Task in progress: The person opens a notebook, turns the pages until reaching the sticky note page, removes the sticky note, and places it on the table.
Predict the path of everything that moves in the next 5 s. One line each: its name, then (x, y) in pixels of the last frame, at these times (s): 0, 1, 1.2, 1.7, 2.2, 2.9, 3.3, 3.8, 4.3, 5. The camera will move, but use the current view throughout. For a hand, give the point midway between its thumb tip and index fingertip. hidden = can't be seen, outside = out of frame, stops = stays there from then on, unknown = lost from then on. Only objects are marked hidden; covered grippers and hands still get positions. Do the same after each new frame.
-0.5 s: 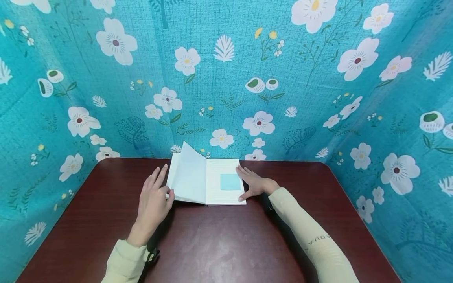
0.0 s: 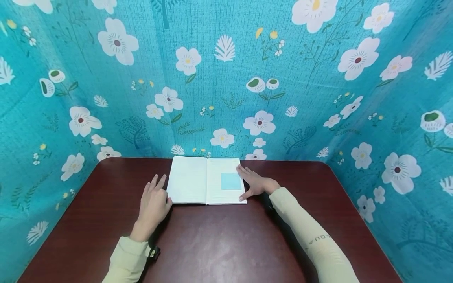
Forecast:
left hand: (169, 202) (181, 189) (197, 178) (211, 177) stops

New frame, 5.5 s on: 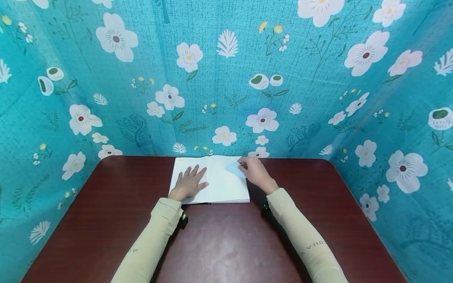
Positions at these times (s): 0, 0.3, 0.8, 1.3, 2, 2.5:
light blue sticky note: (235, 169) (240, 166) (252, 159) (254, 163) (255, 172) (256, 172)
right hand: (241, 165) (248, 160) (261, 154) (262, 160) (262, 180) (261, 182)

